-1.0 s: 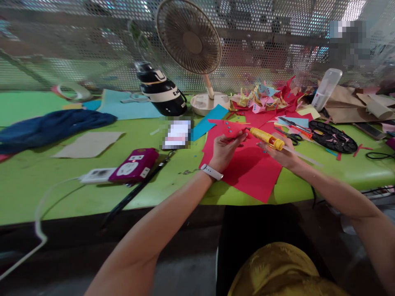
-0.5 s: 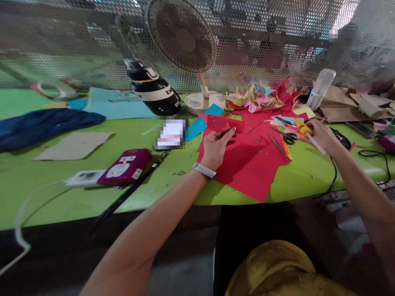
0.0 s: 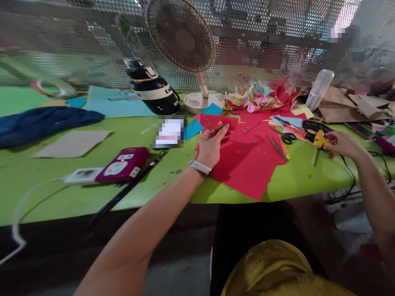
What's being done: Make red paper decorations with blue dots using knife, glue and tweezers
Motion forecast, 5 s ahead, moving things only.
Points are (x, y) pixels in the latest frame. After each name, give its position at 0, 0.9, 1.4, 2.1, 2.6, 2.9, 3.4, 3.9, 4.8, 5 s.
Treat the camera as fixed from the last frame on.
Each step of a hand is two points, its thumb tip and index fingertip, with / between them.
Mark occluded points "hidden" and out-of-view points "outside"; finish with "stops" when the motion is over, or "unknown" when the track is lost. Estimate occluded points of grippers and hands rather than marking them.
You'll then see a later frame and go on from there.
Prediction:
metal tweezers: (277, 147) (281, 132) (257, 115) (254, 117) (252, 120) (252, 119) (252, 120) (252, 120) (253, 119) (254, 117)
right hand: (324, 146)/(326, 137) (284, 134)/(279, 128) (256, 102)/(254, 115) (243, 116)/(246, 121) (244, 119)/(245, 125) (243, 119)/(245, 125) (244, 120)/(245, 125) (244, 120)/(245, 125) (245, 120)/(246, 125) (246, 114)/(248, 120)

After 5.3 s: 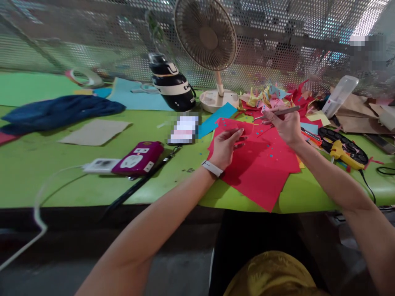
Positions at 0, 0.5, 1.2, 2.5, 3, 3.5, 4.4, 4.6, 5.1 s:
small red paper piece with blue dots: (235, 127) (235, 127) (237, 128) (236, 129) (236, 129) (236, 128) (237, 128) (238, 128) (243, 131)
metal tweezers: (278, 113) (271, 124) (273, 124) (277, 120) (276, 120) (276, 121) (276, 121) (277, 120) (280, 119)
left hand: (244, 130)/(241, 130) (246, 132)/(242, 132) (249, 133)/(244, 133) (250, 134)/(246, 134) (251, 134)/(247, 136) (250, 134)/(243, 133) (252, 134)/(246, 137) (252, 134)/(249, 134) (256, 139)/(252, 137)
right hand: (263, 109)/(264, 116) (255, 122)/(257, 127) (258, 121)/(260, 126) (262, 115)/(269, 120) (263, 115)/(269, 120) (263, 115)/(269, 120) (264, 114)/(270, 120) (265, 113)/(270, 117) (268, 112)/(273, 115)

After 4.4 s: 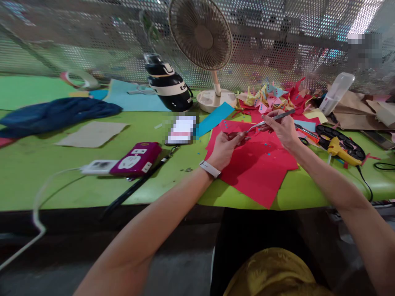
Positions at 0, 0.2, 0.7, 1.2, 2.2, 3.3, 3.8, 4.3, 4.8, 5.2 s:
metal tweezers: (273, 118) (274, 118) (277, 117) (277, 116) (277, 117) (277, 117) (278, 117) (282, 113) (282, 127) (289, 146)
left hand: (249, 133)/(244, 135) (249, 133)/(246, 133) (253, 137)/(249, 136) (253, 138)/(249, 135) (252, 138)/(249, 135) (253, 138)/(250, 136) (253, 138)/(249, 136) (251, 136)/(247, 134) (242, 128)/(239, 127) (246, 131)/(244, 131)
right hand: (260, 112)/(266, 118) (262, 111)/(267, 115) (264, 110)/(269, 113) (265, 111)/(270, 114) (265, 113)/(270, 114) (265, 111)/(270, 114) (266, 110)/(270, 114) (270, 107)/(275, 110) (269, 133)/(267, 128) (297, 146)/(282, 143)

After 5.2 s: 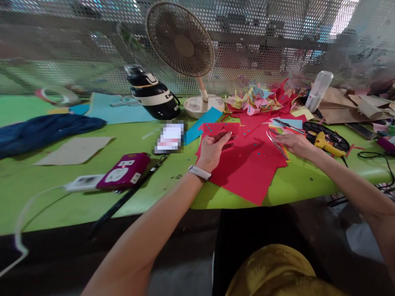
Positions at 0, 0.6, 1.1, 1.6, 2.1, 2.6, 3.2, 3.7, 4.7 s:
yellow glue gun: (325, 143) (322, 142) (324, 141) (305, 138) (263, 133) (260, 140) stops
small red paper piece with blue dots: (220, 129) (221, 131) (225, 130) stops
left hand: (233, 133)/(232, 133) (235, 134)/(235, 134) (236, 134)/(236, 134) (240, 136)/(239, 135) (237, 137)/(238, 135) (241, 138)/(241, 137) stops
right hand: (286, 143)/(272, 142) (323, 149)/(326, 144) (323, 147)/(328, 144) unknown

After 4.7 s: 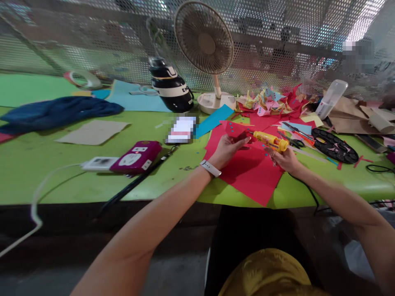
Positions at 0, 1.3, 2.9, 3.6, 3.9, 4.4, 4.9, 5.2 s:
yellow glue gun: (272, 141) (270, 143) (333, 152) (333, 152) (333, 152) (328, 149) stops
small red paper piece with blue dots: (237, 129) (233, 130) (197, 104) (196, 104) (200, 106) (202, 110) stops
left hand: (252, 139)/(250, 135) (250, 136)/(246, 135) (209, 106)/(205, 107) (208, 106)/(204, 106) (212, 107)/(209, 109) (216, 111)/(210, 113) (220, 113)/(212, 114) (221, 115)/(212, 114)
right hand: (263, 148)/(267, 152) (262, 150)/(271, 150) (275, 151)/(275, 145) (229, 142)/(221, 132) (258, 144)/(254, 135) (324, 156)/(320, 153) (326, 153)/(321, 151) (306, 148)/(301, 148)

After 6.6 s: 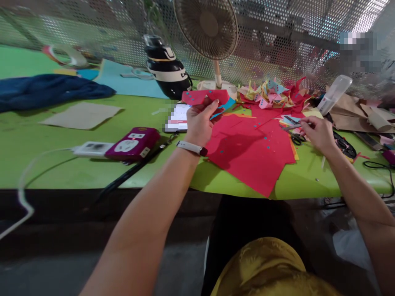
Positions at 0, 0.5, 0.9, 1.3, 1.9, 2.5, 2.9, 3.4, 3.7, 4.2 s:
small red paper piece with blue dots: (204, 97) (206, 102) (206, 101) (207, 102) stops
metal tweezers: (295, 127) (262, 128) (264, 120) (246, 134) stops
left hand: (219, 99)/(214, 101) (219, 106)/(214, 106) (221, 105)/(216, 106) (221, 106)/(217, 106) stops
right hand: (301, 122)/(297, 124) (257, 134)/(257, 137) (248, 126)/(248, 131) (234, 134)/(233, 135) (234, 136)/(232, 137) (233, 139)/(231, 139) (234, 138)/(231, 138) stops

